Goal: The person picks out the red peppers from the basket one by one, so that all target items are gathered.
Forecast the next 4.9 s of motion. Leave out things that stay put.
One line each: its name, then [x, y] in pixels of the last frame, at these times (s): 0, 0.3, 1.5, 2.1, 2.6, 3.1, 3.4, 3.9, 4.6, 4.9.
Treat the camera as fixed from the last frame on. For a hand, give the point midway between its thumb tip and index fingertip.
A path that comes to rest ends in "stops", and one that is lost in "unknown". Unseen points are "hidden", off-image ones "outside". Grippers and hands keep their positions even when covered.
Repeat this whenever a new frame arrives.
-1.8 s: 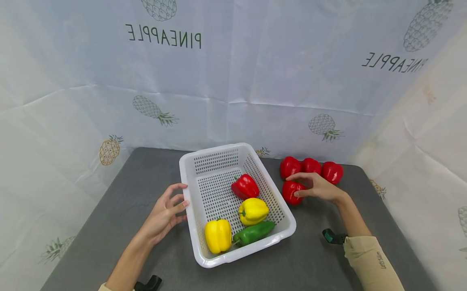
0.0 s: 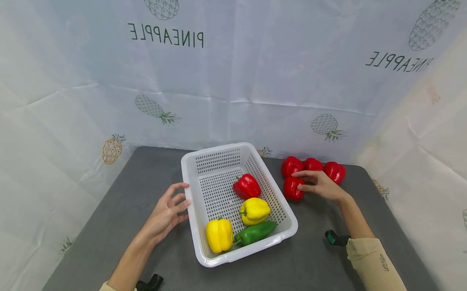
right hand: [297, 184] [296, 183] [300, 179] [295, 170] [285, 164] [271, 155] [258, 152] [241, 165] [236, 179] [234, 180]

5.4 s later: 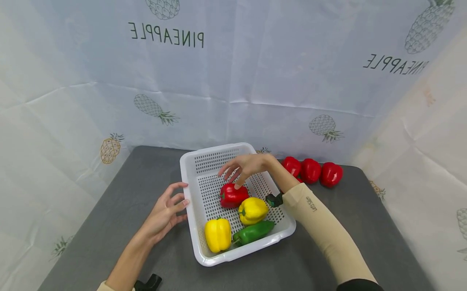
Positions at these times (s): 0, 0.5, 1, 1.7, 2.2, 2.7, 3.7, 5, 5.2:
red bell pepper: [234, 195] [232, 197] [231, 198] [229, 200] [228, 202] [229, 195] [241, 171] [285, 167] [290, 168]
right hand: [226, 184] [225, 193] [227, 195] [223, 199] [221, 202] [221, 194] [239, 170] [285, 166] [292, 166]

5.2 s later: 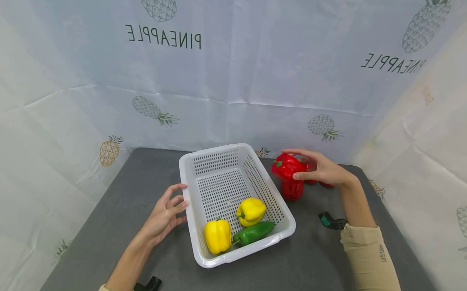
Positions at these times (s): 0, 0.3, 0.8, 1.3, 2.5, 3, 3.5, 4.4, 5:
red bell pepper: [289, 168] [300, 170] [314, 176] [318, 185] [317, 192] [318, 192] [319, 191] [316, 193] [315, 193]
right hand: [291, 167] [303, 168] [316, 175] [323, 181] [321, 188] [321, 188] [323, 186] [322, 189] [321, 189]

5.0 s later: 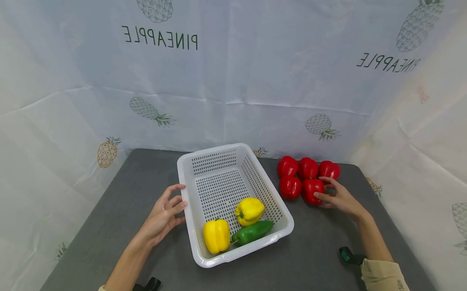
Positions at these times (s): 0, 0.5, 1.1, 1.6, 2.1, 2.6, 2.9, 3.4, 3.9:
white plastic basket: [233, 202] [233, 202] [233, 201] [229, 198] [223, 192] [225, 192] [224, 191] [224, 191] hidden
left hand: [185, 196] [185, 195] [184, 192] [184, 183] [181, 178] [185, 174] stops
right hand: [319, 188] [319, 188] [323, 189] [327, 190] [330, 193] [331, 196] [333, 199] [334, 201] unknown

